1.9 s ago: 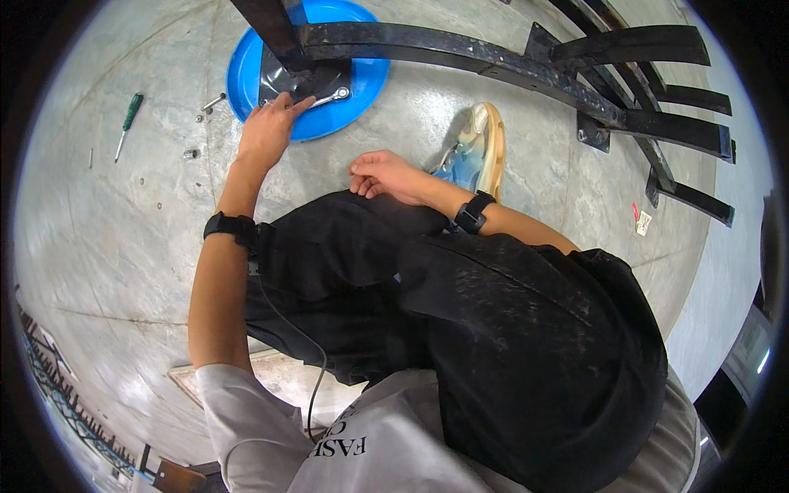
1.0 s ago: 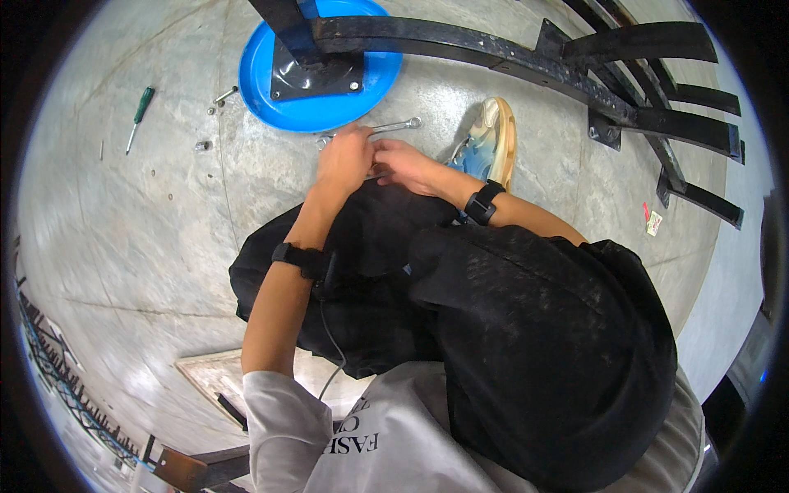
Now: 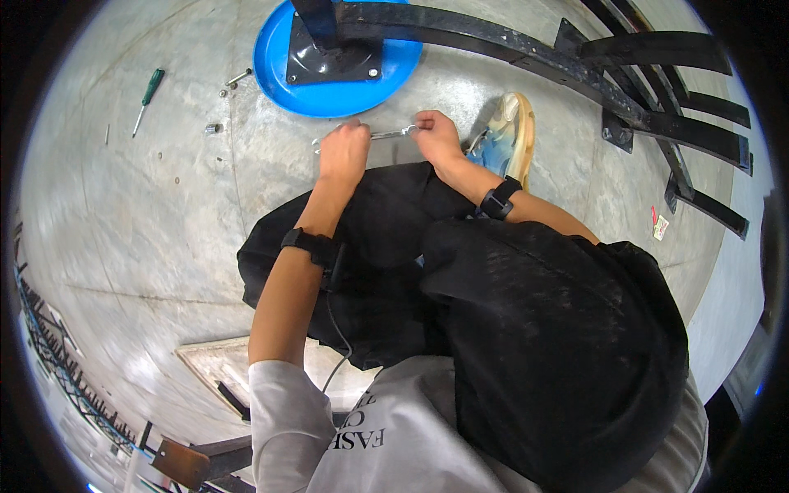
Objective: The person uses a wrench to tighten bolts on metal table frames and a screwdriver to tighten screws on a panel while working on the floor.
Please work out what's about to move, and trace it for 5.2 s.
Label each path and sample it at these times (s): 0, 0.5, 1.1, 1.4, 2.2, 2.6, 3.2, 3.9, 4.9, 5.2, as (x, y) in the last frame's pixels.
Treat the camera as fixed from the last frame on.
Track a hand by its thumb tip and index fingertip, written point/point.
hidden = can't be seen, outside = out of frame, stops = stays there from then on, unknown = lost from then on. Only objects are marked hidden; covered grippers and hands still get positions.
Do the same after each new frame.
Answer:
silver combination wrench: (374, 136) (341, 117) (313, 77) (319, 72) (322, 69) (323, 76) (385, 118) (435, 66) (423, 85) (432, 54)
left hand: (368, 141)/(362, 139) (354, 118)/(355, 106) (307, 83)/(332, 66) (309, 81)/(338, 65) (313, 79)/(344, 65) (317, 84)/(345, 72) (379, 118)/(377, 93) (320, 168)/(323, 161) (327, 169)/(330, 161) (326, 169)/(329, 163)
right hand: (414, 130)/(419, 117) (411, 114)/(406, 119) (398, 127)/(395, 134) (398, 126)/(394, 136) (398, 128)/(394, 137) (399, 130)/(394, 137) (385, 137)/(375, 145) (460, 86)/(452, 95) (445, 93)/(450, 100) (475, 61)/(469, 65)

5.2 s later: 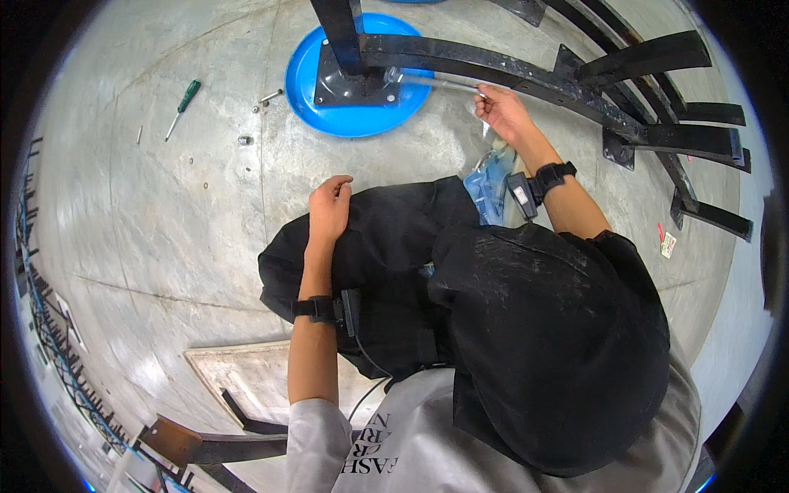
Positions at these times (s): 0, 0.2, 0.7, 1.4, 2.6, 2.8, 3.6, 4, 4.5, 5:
silver combination wrench: (441, 84) (446, 81) (406, 138) (389, 138) (437, 75) (424, 95) (409, 136) (391, 139) (419, 126) (435, 95)
right hand: (480, 88)/(474, 93) (484, 103)/(477, 106) (411, 166)/(408, 171) (385, 162)/(380, 173) (482, 76)/(477, 80) (466, 105)/(460, 109) (418, 152)/(411, 162) (392, 168)/(386, 180) (437, 150)/(438, 158) (472, 87)/(472, 94)

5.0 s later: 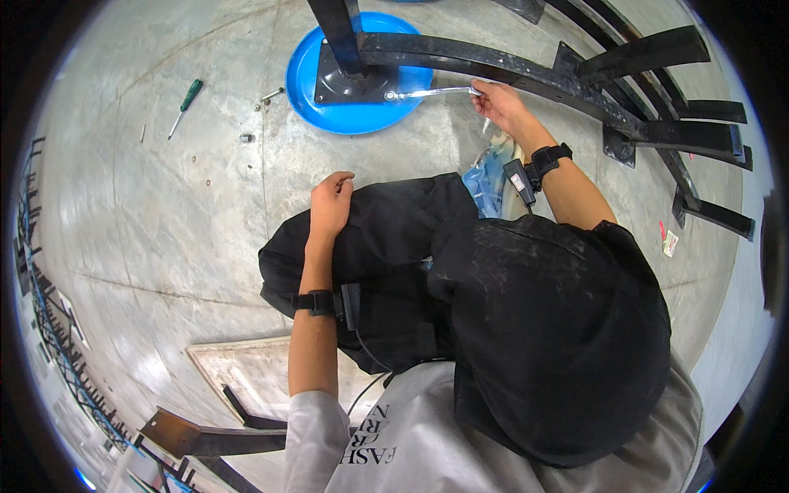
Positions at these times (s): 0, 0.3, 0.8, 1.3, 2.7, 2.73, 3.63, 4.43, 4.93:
right hand: (473, 83)/(474, 90) (468, 82)/(471, 91) (475, 93)/(476, 100) (471, 114)/(469, 115) (452, 116)/(453, 120) stops

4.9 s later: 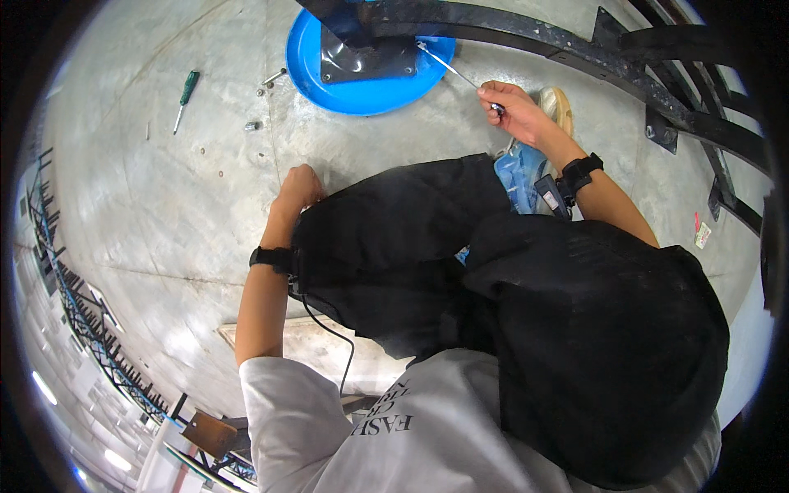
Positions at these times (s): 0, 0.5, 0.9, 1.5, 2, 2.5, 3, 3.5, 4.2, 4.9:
silver combination wrench: (460, 74) (457, 74) (459, 77) (470, 76) (467, 98) (585, 124) (593, 51) (598, 58) (452, 54) (405, 12)
small silver hex bolt: hidden hidden hidden (402, 31) (402, 31) (402, 31) (402, 31) (402, 31) (407, 51) (402, 48)
left hand: (320, 195)/(312, 193) (325, 193)/(313, 195) (326, 198)/(316, 198) outside outside (329, 15)/(311, 9) (328, 38)/(313, 26) (339, 36)/(320, 20) (333, 55)/(303, 35) (326, 60)/(273, 19)
right hand: (479, 94)/(482, 98) (477, 95)/(482, 98) (478, 94)/(475, 95) (482, 84)/(481, 100) (491, 111)/(478, 121) (595, 152)/(580, 154) (608, 65)/(607, 65) (612, 77)/(613, 78) (469, 56)/(478, 66) (419, 3)/outside

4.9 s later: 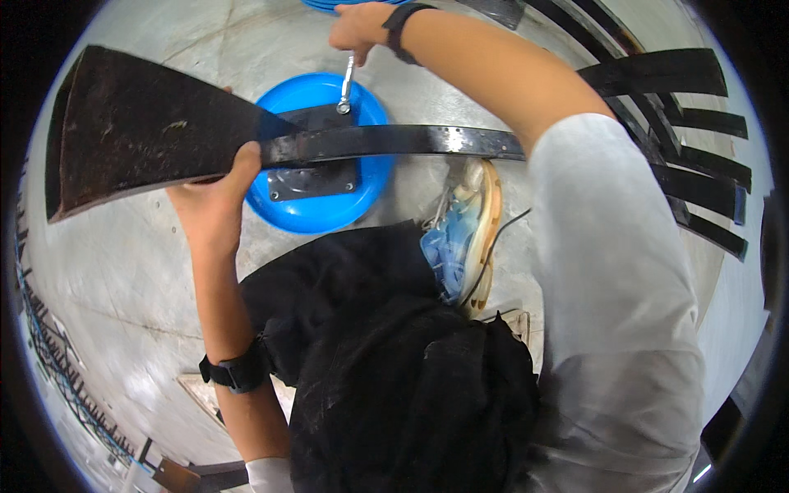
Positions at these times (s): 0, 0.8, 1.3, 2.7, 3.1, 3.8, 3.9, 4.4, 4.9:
silver combination wrench: (349, 70) (347, 79) (346, 85) (330, 73) (359, 57) (399, 108) (400, 108) (398, 110) (395, 113)
left hand: (254, 147)/(210, 99) (250, 149)/(206, 103) (302, 196)/(275, 183) (412, 130)/(398, 105) (409, 104)/(392, 94) (413, 108)/(397, 113) (415, 112)/(401, 122) (418, 111)/(401, 126) (412, 114)/(401, 124)
right hand: (362, 61)/(352, 47) (266, 135)/(258, 119) (349, 94)/(357, 90) (340, 81)/(331, 63) (381, 61)/(372, 59) (413, 113)/(405, 120) (416, 115)/(407, 122) (413, 120)/(404, 126) (406, 128)/(403, 136)

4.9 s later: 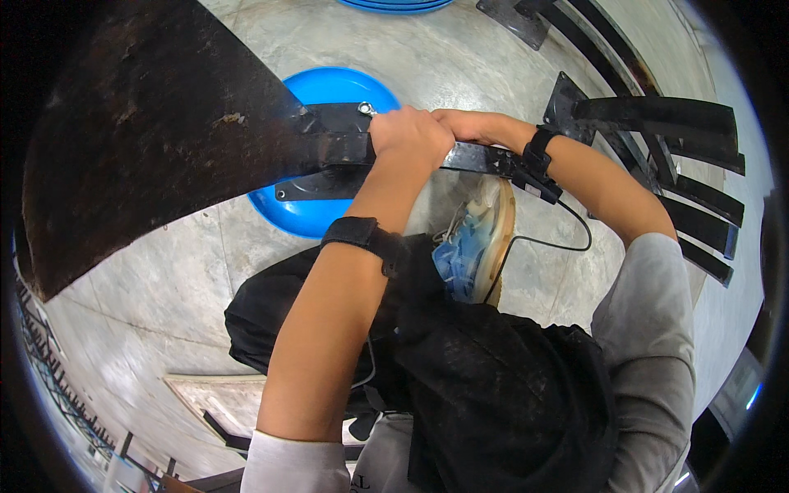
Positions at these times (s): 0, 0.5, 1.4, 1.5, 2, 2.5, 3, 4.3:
silver combination wrench: (412, 121) (396, 79) (415, 117) (411, 117) (414, 118) (394, 81) (347, 58) (395, 77)
right hand: (423, 138)/(418, 145) (410, 75)/(413, 69) (440, 124)/(429, 127) (435, 127)/(420, 127) (434, 132)/(422, 131) (421, 76)/(416, 73) (381, 41)/(382, 36) (416, 67)/(418, 62)

